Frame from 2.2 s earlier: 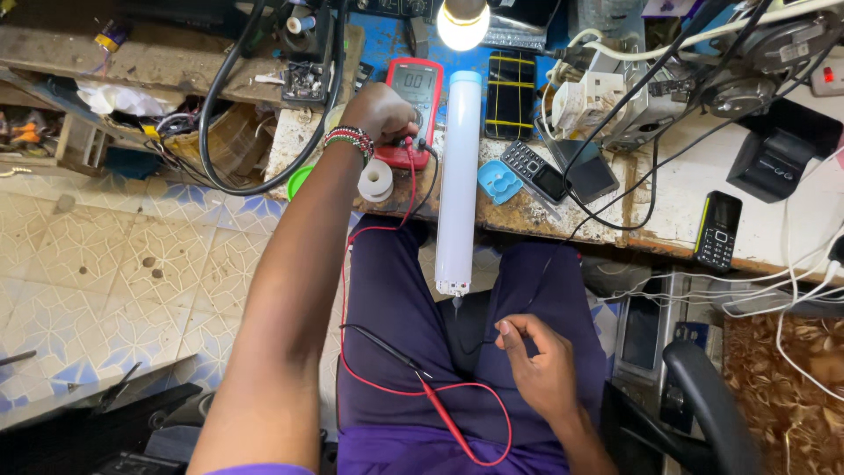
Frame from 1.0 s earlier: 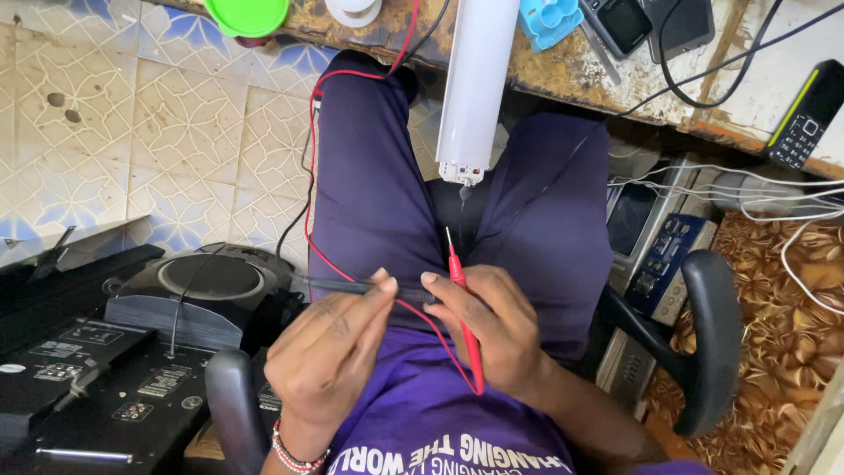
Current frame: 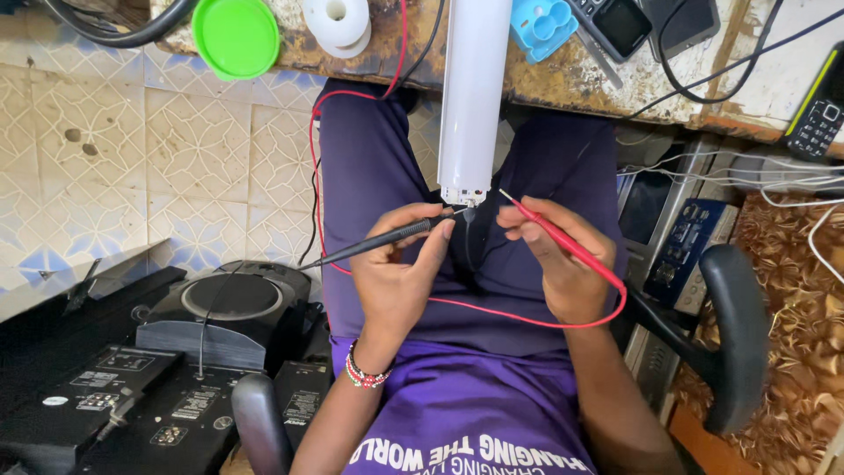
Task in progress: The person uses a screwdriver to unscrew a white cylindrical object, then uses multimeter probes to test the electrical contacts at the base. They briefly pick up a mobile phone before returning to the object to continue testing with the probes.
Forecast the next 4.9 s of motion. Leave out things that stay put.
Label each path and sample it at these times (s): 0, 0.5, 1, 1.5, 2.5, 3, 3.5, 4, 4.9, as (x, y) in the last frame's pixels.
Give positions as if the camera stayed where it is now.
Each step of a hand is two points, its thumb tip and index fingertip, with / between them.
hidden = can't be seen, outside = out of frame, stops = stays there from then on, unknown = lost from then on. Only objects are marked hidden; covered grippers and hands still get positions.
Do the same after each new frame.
right hand: (525, 228)/(525, 206) (526, 213)/(511, 201) (525, 211)/(511, 200) (521, 210)/(510, 199) (514, 213)/(507, 203) stops

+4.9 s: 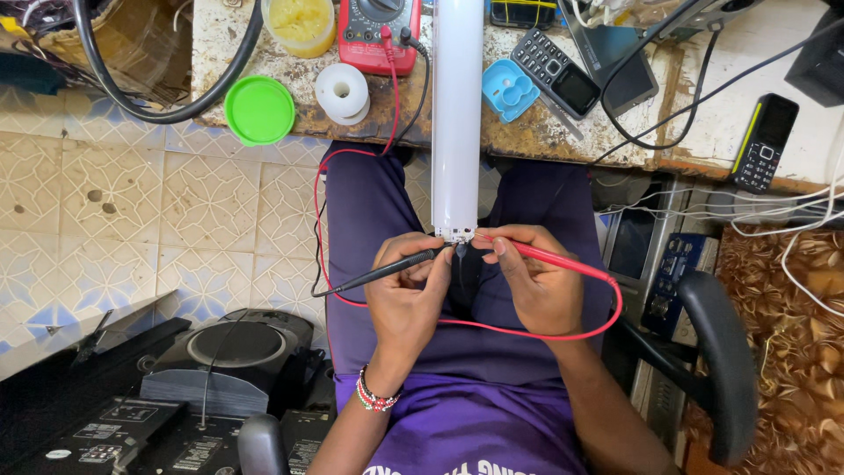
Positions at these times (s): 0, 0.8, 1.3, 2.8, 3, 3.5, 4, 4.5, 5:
white cylindrical LED tube lamp: (456, 99) (456, 99) (456, 99) (456, 99) (456, 99) (488, 96) (508, 84) (506, 107) (491, 89)
red multimeter probe: (546, 257) (546, 259) (544, 260) (408, 426) stops
black multimeter probe: (388, 269) (389, 271) (388, 274) (347, 298) (388, 324) (387, 315) stops
thin black charging cable: (551, 205) (551, 205) (551, 205) (551, 205) (551, 205) (486, 257) (498, 257) (493, 256) (500, 256)
left hand: (448, 252)/(439, 243) (448, 253)/(439, 243) (450, 253)/(440, 243) (381, 287)/(402, 309) (428, 335)/(407, 381) (434, 210)/(447, 214) (478, 184)/(493, 202) (510, 226)/(507, 258) (478, 232)/(471, 246)
right hand: (494, 240)/(488, 233) (496, 243)/(488, 234) (494, 241)/(488, 232) (444, 380)/(416, 362) (470, 282)/(492, 292) (468, 252)/(487, 267) (480, 250)/(493, 264) (480, 248)/(491, 270) (483, 247)/(499, 271)

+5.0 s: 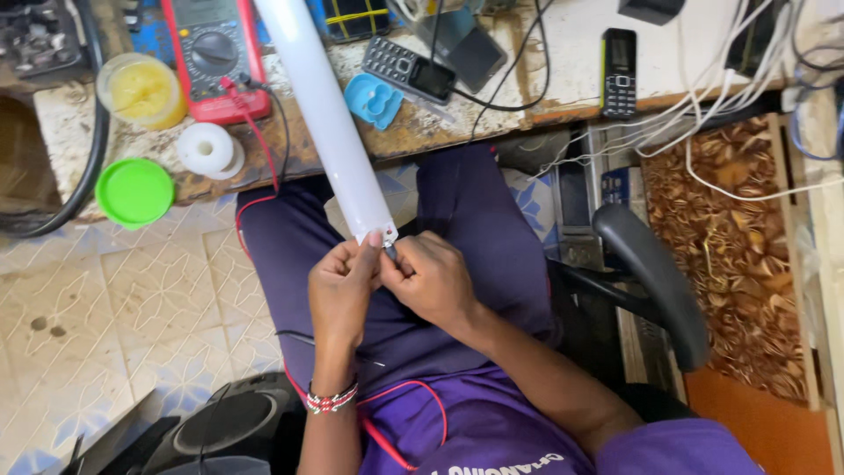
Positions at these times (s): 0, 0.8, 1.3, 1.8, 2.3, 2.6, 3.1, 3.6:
black keypad phone with yellow-green trim: (618, 74) (618, 74) (618, 74) (611, 79) (549, 145) (481, 157) (477, 168) (477, 164)
thin black charging cable: (393, 255) (415, 256) (401, 275) (506, 105) (560, 107) (667, 262) (674, 264) (684, 261)
left hand: (377, 238)/(378, 253) (378, 228)/(390, 238) (366, 224)/(378, 229) (374, 279)/(393, 292) (537, 179)/(527, 168) (495, 126)/(517, 130) (490, 135)/(511, 141) (494, 128)/(515, 137)
right hand: (381, 252)/(403, 268) (384, 244)/(402, 264) (381, 256)/(401, 279) (634, 97)/(622, 123) (592, 167)/(585, 189) (559, 233)/(523, 233) (544, 239)/(521, 263) (547, 234)/(523, 265)

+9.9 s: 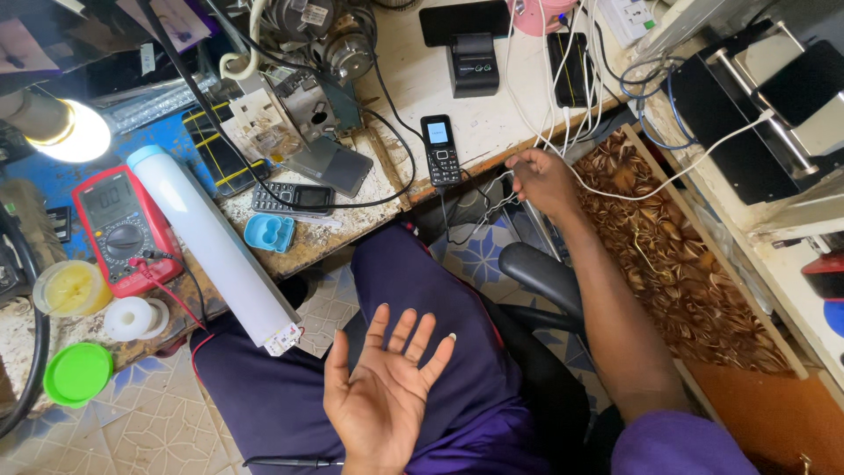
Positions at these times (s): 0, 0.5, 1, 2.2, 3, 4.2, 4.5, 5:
white cylindrical LED tube lamp: (212, 249) (212, 249) (212, 249) (212, 249) (211, 262) (212, 265) stops
thin black charging cable: (464, 241) (464, 241) (463, 242) (434, 211) (359, 336) stops
left hand: (340, 336)/(385, 312) (347, 339)/(388, 315) (353, 338)/(390, 321) (265, 427)/(276, 432) (270, 341)/(292, 351) stops
right hand: (516, 162)/(506, 169) (516, 164)/(504, 170) (513, 163)/(503, 171) (424, 213)/(440, 231) (291, 360)/(296, 378) (283, 361)/(299, 379) stops

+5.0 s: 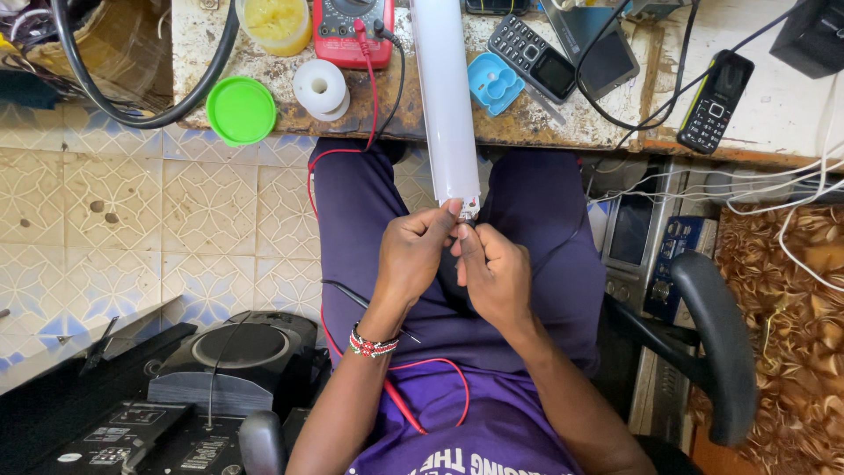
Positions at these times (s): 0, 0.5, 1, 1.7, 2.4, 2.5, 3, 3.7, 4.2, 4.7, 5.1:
red multimeter probe: (404, 408) (404, 408) (404, 408) (404, 408) (404, 408) (404, 408) (404, 408) (377, 399) (336, 419) (299, 328) (413, 256)
black multimeter probe: (361, 301) (361, 301) (361, 301) (361, 301) (361, 301) (361, 301) (375, 315) (373, 314) (431, 322) (586, 263) (570, 212)
thin black charging cable: (551, 253) (553, 251) (554, 251) (560, 248) (492, 275) (509, 272) stops
left hand: (460, 205)/(465, 231) (454, 204)/(463, 232) (465, 199)/(469, 230) (459, 205)/(463, 237) (426, 225)/(442, 219) (413, 238)/(425, 230) (350, 300)/(352, 287) (383, 369)/(357, 380) (346, 429)/(339, 394) (320, 323)/(321, 293) (453, 257)/(446, 236)
right hand: (465, 228)/(453, 255) (463, 228)/(469, 249) (467, 227)/(466, 246) (463, 229)/(472, 242) (500, 234)/(498, 244) (505, 253)/(499, 259) (404, 346)/(397, 321) (397, 324)/(397, 311) (476, 308)/(464, 303) (566, 249)/(572, 209) (533, 211)/(522, 205)

